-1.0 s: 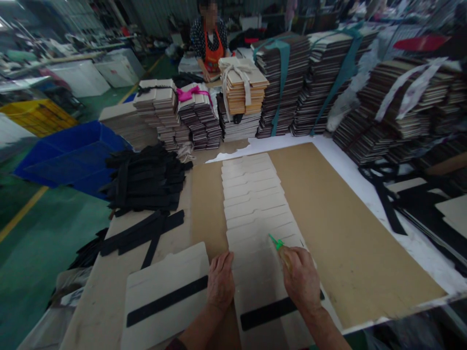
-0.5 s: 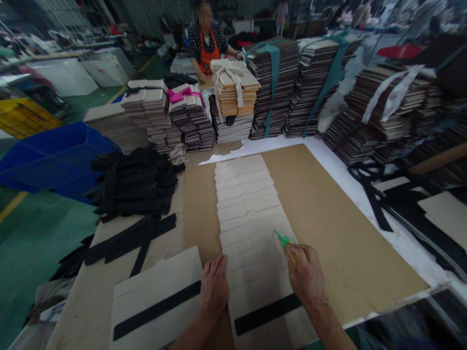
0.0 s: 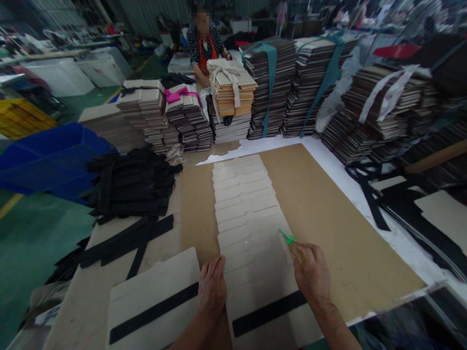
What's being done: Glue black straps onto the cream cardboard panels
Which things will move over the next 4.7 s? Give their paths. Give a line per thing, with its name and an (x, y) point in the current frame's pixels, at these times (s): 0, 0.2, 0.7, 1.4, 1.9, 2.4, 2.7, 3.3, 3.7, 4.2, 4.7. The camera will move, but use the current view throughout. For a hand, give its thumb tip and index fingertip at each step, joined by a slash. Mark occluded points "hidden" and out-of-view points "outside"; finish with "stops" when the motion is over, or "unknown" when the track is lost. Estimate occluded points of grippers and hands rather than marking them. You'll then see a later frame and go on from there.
glue bottle with green nozzle: (296, 249) (291, 252) (294, 233) (282, 238) (265, 244) (242, 254) (237, 255) (232, 257) (252, 245) (233, 240) (232, 242)
left hand: (217, 273)/(224, 259) (218, 273)/(225, 259) (218, 274)/(225, 259) (218, 275)/(225, 259) (219, 275)/(226, 259) (221, 276)/(226, 259) (221, 276)/(226, 260) (219, 275)/(226, 260) (220, 265)/(222, 255) (217, 243)/(223, 234) (216, 245)/(222, 235)
right hand: (295, 254)/(293, 247) (292, 257)/(292, 250) (291, 235)/(296, 232) (281, 242)/(280, 236) (266, 247)/(264, 242) (246, 256)/(242, 250) (239, 257)/(237, 251) (235, 261)/(233, 254) (251, 250)/(254, 243) (234, 244)/(233, 238) (236, 243)/(233, 240)

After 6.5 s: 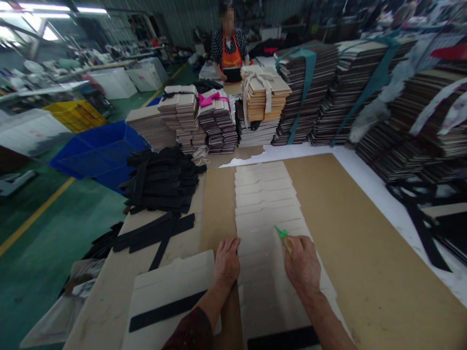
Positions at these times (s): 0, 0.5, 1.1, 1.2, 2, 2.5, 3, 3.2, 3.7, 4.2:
glue bottle with green nozzle: (287, 242) (296, 242) (294, 244) (305, 241) (310, 242) (312, 228) (298, 224) (300, 223) (282, 228) (273, 227)
right hand: (288, 246)/(285, 242) (297, 246)/(293, 242) (300, 249)/(294, 242) (307, 247)/(302, 240) (310, 248)/(307, 241) (311, 230)/(317, 228) (302, 227)/(300, 222) (301, 227)/(299, 223) (286, 230)/(283, 226) (271, 231)/(270, 228)

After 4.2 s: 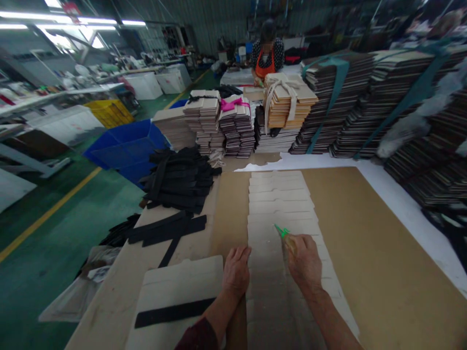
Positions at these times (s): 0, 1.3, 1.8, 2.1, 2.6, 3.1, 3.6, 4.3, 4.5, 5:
glue bottle with green nozzle: (288, 240) (285, 242) (326, 227) (324, 227) (315, 229) (306, 227) (286, 228) (269, 229) (261, 230) (265, 230)
left hand: (243, 261)/(252, 249) (242, 261)/(250, 249) (241, 249)/(245, 243) (245, 237)/(251, 233) (243, 239)/(251, 234) stops
right hand: (287, 244)/(285, 241) (288, 247)/(286, 243) (325, 229)/(329, 225) (325, 231)/(326, 227) (316, 233)/(315, 229) (304, 231)/(303, 228) (289, 230)/(287, 229) (270, 232)/(267, 230) stops

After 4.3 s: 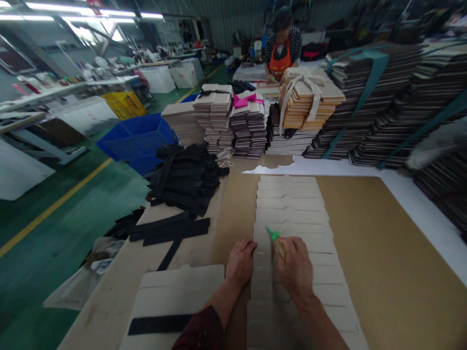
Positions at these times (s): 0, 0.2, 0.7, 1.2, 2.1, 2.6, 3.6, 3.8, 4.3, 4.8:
glue bottle with green nozzle: (278, 243) (269, 243) (273, 243) (271, 224) (279, 224) (299, 225) (307, 228) (326, 227) (334, 227) (321, 230)
right hand: (279, 247)/(276, 244) (274, 247)/(270, 245) (276, 246)/(273, 244) (274, 228)/(272, 224) (286, 229)/(281, 227) (301, 231)/(296, 227) (316, 233)/(311, 228) (328, 235)/(322, 229) (336, 235)/(332, 230) (325, 235)/(323, 231)

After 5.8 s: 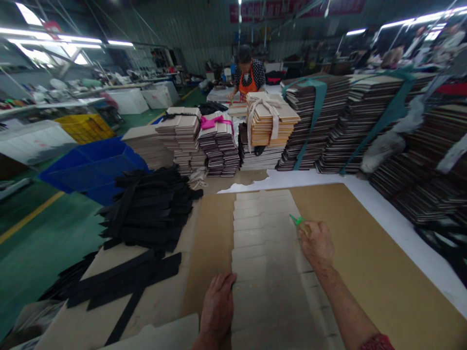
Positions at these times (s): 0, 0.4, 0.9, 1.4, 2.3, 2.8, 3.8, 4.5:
glue bottle with green nozzle: (302, 227) (292, 227) (269, 233) (257, 232) (254, 238) (264, 232) (248, 222) (268, 217)
left hand: (227, 286)/(235, 277) (227, 287)/(236, 277) (227, 288)/(237, 278) (228, 288)/(238, 277) (229, 241)/(236, 232) stops
right hand: (301, 231)/(301, 226) (292, 230)/(291, 227) (275, 235)/(273, 231) (261, 236)/(258, 233) (256, 241)/(253, 237) (268, 235)/(268, 230) (253, 224)/(250, 222) (269, 221)/(267, 219)

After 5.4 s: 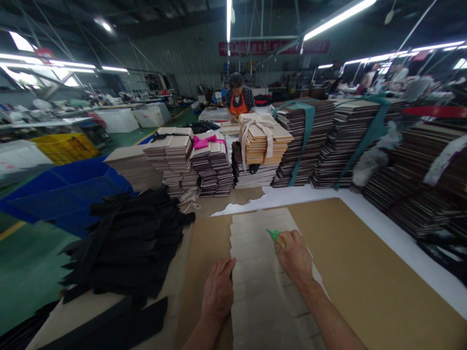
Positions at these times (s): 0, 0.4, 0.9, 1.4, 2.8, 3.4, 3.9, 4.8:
glue bottle with green nozzle: (279, 240) (283, 237) (296, 235) (294, 236) (299, 224) (299, 225) (296, 224) (292, 226)
right hand: (284, 242)/(281, 239) (289, 241)/(286, 238) (298, 239)/(296, 235) (294, 240)/(295, 234) (299, 227)/(303, 222) (298, 226)/(302, 221) (295, 227)/(296, 222) (292, 228)/(293, 224)

